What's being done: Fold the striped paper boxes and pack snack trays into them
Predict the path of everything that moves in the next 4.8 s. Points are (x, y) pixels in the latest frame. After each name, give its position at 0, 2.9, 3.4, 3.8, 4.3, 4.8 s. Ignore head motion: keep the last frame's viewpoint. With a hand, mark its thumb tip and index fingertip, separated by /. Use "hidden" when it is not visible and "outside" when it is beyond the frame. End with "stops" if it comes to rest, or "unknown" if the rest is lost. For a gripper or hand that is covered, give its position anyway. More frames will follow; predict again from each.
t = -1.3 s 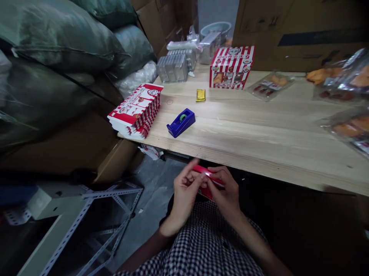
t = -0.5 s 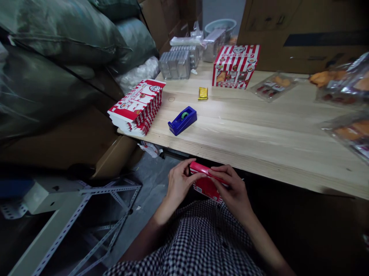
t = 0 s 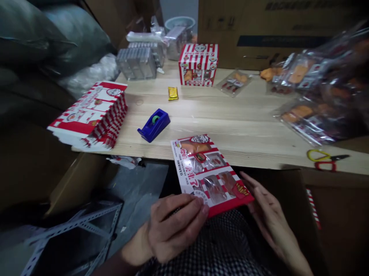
red striped paper box: hidden (83, 108) (88, 105) (117, 96) (204, 172) (206, 174)
left hand: (194, 219)/(206, 212) (135, 131)/(126, 118) (91, 125)/(91, 129) (102, 153)/(112, 144) (194, 173)/(189, 158) (199, 174)/(199, 166)

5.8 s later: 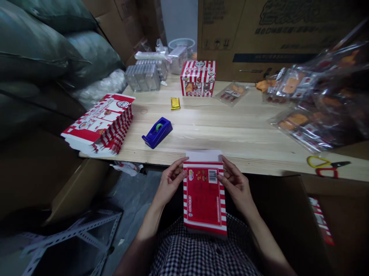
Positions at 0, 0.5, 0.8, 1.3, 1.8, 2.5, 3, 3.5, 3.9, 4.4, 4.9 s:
red striped paper box: (204, 195) (204, 198) (206, 200) (203, 210) (205, 211) (203, 215) (203, 213) (203, 217) (204, 218) (202, 222) (208, 222)
left hand: (187, 172)/(187, 159) (190, 170)/(192, 171) (187, 162)/(191, 164) (190, 170)/(189, 161) (193, 172)/(195, 168) (195, 173)/(202, 171) (196, 171)/(201, 168) (198, 173)/(200, 172) (193, 177)/(204, 174) (191, 187)/(200, 180) (194, 184)/(201, 180)
right hand: (219, 176)/(221, 158) (219, 170)/(218, 169) (219, 162)/(218, 162) (214, 170)/(218, 158) (216, 172)/(216, 173) (213, 176)/(210, 176) (211, 172)/(208, 169) (212, 174)/(208, 171) (217, 177)/(210, 174) (216, 185)/(210, 182) (221, 185)/(213, 181)

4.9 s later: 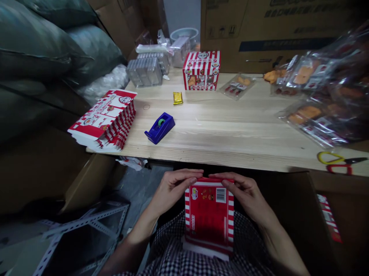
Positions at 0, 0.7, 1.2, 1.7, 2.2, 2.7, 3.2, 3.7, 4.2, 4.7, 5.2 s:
red striped paper box: (209, 217) (210, 214) (209, 215) (209, 212) (208, 212) (208, 214) (210, 216) (209, 217) (210, 216) (208, 216) (211, 203)
left hand: (196, 179)/(203, 176) (205, 185)/(204, 183) (203, 190)/(202, 186) (203, 191)/(205, 187) (205, 190)/(208, 183) (212, 191)/(214, 192) (211, 195)/(213, 193) (212, 197)/(216, 192) (211, 199)/(217, 186) (212, 201)/(213, 200) (173, 142)/(173, 136)
right hand: (223, 181)/(215, 177) (224, 182)/(217, 178) (225, 185)/(222, 185) (224, 186)/(223, 187) (224, 185)/(218, 178) (222, 190)/(221, 184) (224, 193)/(223, 186) (222, 193)/(220, 186) (225, 191)/(222, 187) (226, 197)/(226, 194) (226, 173)/(222, 168)

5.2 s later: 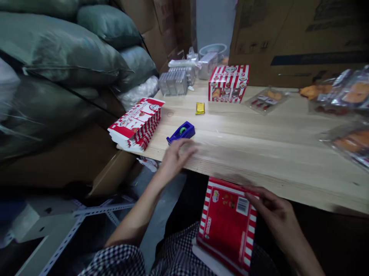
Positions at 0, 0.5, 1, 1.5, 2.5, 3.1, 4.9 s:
red striped paper box: (227, 225) (232, 212) (231, 199) (222, 185) (229, 198) (228, 162) (206, 162)
clear wrapped snack tray: (267, 100) (267, 100) (267, 100) (267, 100) (267, 100) (267, 100) (244, 121)
left hand: (194, 151)/(194, 146) (176, 137)/(173, 140) (170, 144)/(167, 147) (215, 190)/(217, 186) (225, 192)/(227, 177) (217, 153)/(218, 150) (198, 151)/(201, 148)
right hand: (247, 195)/(243, 188) (259, 195)/(259, 185) (262, 193)/(264, 183) (235, 203)/(230, 195) (239, 198)/(234, 191) (276, 174)/(280, 164) (272, 109)/(275, 107)

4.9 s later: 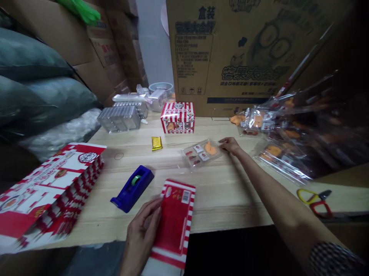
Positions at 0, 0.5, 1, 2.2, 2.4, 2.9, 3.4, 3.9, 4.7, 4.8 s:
red striped paper box: (173, 224) (185, 227) (186, 211) (192, 218) (196, 210) (198, 209) (202, 212) (204, 214) stops
clear wrapped snack tray: (201, 153) (203, 155) (207, 151) outside outside outside outside (129, 272) outside outside
left hand: (161, 210)/(164, 202) (196, 204)/(201, 192) (197, 163)/(204, 145) outside/(94, 273) outside outside/(110, 271) outside/(116, 257) (131, 249)/(130, 240) (133, 254)/(131, 243) (139, 250)/(136, 240)
right hand: (218, 139)/(220, 136) (212, 168)/(211, 154) (209, 181)/(202, 176) (203, 247)/(177, 194) (203, 237)/(171, 201) (200, 231)/(177, 196) (204, 236)/(177, 201) (203, 239)/(177, 205) (201, 244)/(174, 207) (201, 246)/(174, 209)

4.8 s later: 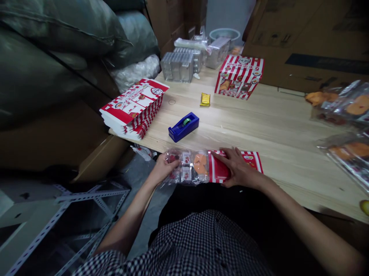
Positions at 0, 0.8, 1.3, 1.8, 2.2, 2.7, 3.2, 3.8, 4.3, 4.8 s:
red striped paper box: (235, 166) (234, 164) (235, 165) (233, 167) (222, 168) (225, 189) (238, 208) (232, 208) (224, 207) (224, 206)
clear wrapped snack tray: (186, 167) (188, 161) (189, 164) (194, 166) (194, 160) (215, 174) (244, 195) (234, 197) (227, 196) (227, 196)
left hand: (183, 162)/(181, 157) (184, 155)/(180, 150) (187, 159)/(182, 155) (182, 163)/(182, 159) (192, 159)/(193, 152) (216, 173)/(225, 170) (243, 195)/(265, 189) (224, 187)/(226, 179) (217, 188)/(221, 184) (204, 180)/(214, 178)
right hand: (223, 184)/(212, 151) (223, 181)/(212, 151) (222, 180)/(213, 153) (220, 182)/(210, 154) (206, 181)/(205, 149) (211, 191)/(237, 166) (255, 190)/(248, 184) (256, 199)/(246, 188) (244, 197)/(243, 195) (257, 196)/(243, 188)

